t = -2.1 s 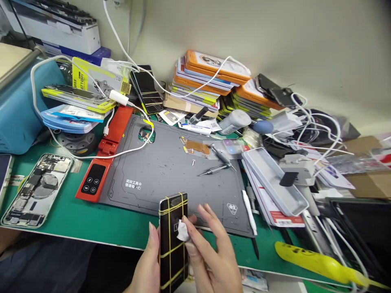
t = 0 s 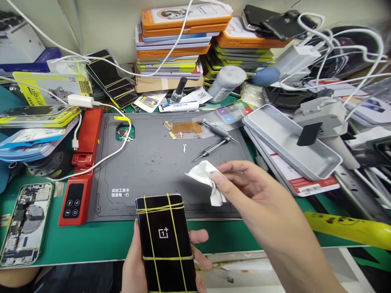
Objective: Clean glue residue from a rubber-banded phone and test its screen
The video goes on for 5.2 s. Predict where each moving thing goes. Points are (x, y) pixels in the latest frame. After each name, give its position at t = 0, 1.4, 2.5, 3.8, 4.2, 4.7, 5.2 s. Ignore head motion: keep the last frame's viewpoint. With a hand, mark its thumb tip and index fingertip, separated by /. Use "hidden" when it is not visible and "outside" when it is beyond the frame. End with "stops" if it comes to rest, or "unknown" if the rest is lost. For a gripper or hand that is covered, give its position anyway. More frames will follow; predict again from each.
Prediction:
smartphone wrapped in yellow rubber bands: (167, 253) (171, 239) (164, 237) (166, 239) (166, 239) (168, 243) (168, 242)
small white cleaning cloth: (208, 179) (185, 212) (246, 223) (174, 232) (169, 223) (161, 237) (145, 200)
left hand: (140, 217)/(199, 234) (146, 209)/(186, 211) (148, 209)/(182, 208) (149, 211)/(175, 205) (148, 208)/(180, 207) (149, 210)/(178, 210) (150, 209)/(178, 211)
right hand: (210, 173)/(213, 171) (205, 205)/(191, 189) (253, 211)/(247, 213) (173, 228)/(176, 235) (169, 219)/(173, 227) (159, 225)/(165, 232) (146, 203)/(149, 210)

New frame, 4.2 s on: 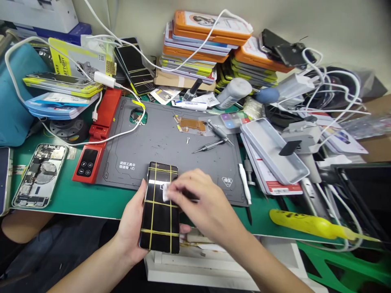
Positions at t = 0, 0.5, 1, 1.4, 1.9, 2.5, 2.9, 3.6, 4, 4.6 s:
small white cleaning cloth: (166, 192) (158, 201) (149, 172) (152, 220) (160, 209) (173, 231) (174, 220) (174, 220) (176, 219) (179, 236)
left hand: (149, 180)/(175, 185) (150, 181)/(173, 187) (151, 180)/(173, 187) (150, 181)/(174, 185) (149, 180)/(177, 183) (143, 179)/(174, 177) (143, 179)/(171, 175) (144, 181)/(179, 184) (144, 182)/(174, 181) (139, 182)/(168, 175)
right hand: (167, 189)/(169, 196) (158, 192)/(162, 198) (149, 175)/(151, 180) (153, 217)/(156, 224) (163, 216)/(166, 223) (176, 227)/(180, 236) (178, 220)/(179, 227) (178, 224)/(179, 230) (178, 222)/(178, 227) (184, 240)/(185, 249)

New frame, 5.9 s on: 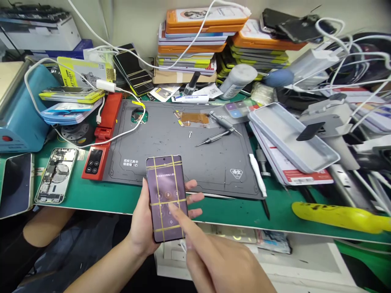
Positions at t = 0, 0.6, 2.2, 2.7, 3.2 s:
small white cleaning cloth: (184, 247) (194, 242) hidden hidden hidden
left hand: (147, 177)/(186, 176) (144, 176)/(189, 182) (147, 178)/(190, 187) (148, 179)/(194, 190) (148, 179)/(197, 189)
right hand: (195, 244)/(173, 211) (202, 240)/(182, 213) (215, 259)/(193, 228) unknown

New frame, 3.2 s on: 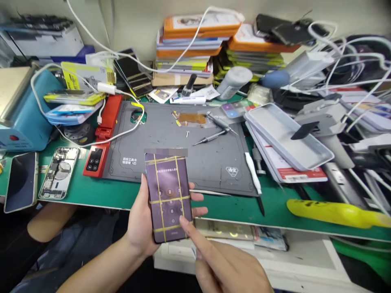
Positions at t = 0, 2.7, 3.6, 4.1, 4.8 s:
smartphone wrapped in yellow rubber bands: (169, 198) (182, 215) (183, 221) (184, 222) (190, 223)
small white cleaning cloth: hidden (206, 180) (209, 173) (211, 169) (213, 163)
left hand: (145, 176)/(191, 186) (159, 185)/(206, 196) (161, 190)/(208, 203) (159, 188)/(217, 214) (164, 187)/(223, 221)
right hand: (206, 250)/(186, 221) (229, 202)/(204, 187) unknown

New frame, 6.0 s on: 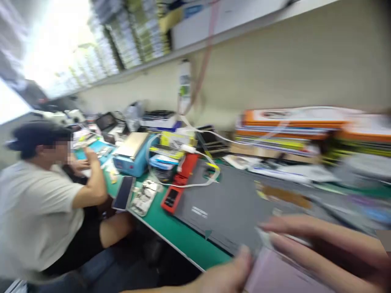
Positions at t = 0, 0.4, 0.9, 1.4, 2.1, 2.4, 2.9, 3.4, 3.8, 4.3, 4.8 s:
smartphone wrapped in yellow rubber bands: (249, 279) (236, 271) (260, 279) (281, 292) (278, 277) (275, 271) (278, 274) (280, 274) (284, 278) (285, 274) (285, 274)
small white cleaning cloth: (372, 258) (380, 267) outside (358, 258) outside outside outside outside outside outside outside

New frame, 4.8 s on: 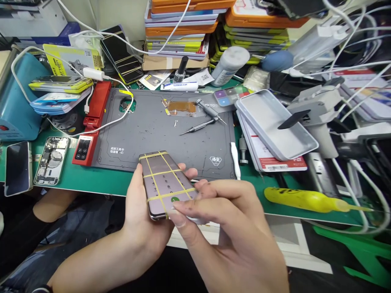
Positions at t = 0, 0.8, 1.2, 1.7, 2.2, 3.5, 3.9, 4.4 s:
smartphone wrapped in yellow rubber bands: (166, 182) (171, 179) (172, 179) (162, 178) (174, 178) (160, 180) stops
small white cleaning cloth: (197, 218) (228, 209) (228, 207) (216, 206) hidden (207, 218) hidden hidden
left hand: (147, 165)/(181, 165) (155, 166)/(182, 162) (156, 167)/(184, 163) (132, 160)/(176, 151) (152, 159)/(185, 158) (130, 164)/(167, 149) (129, 165)/(169, 151) (130, 165)/(172, 153)
right hand: (182, 204)/(183, 208) (202, 198)/(203, 209) (202, 196)/(202, 205) (195, 200)/(199, 205) (212, 192)/(187, 200) (179, 209)/(178, 207) (195, 203)/(187, 222) (199, 204)/(192, 227)

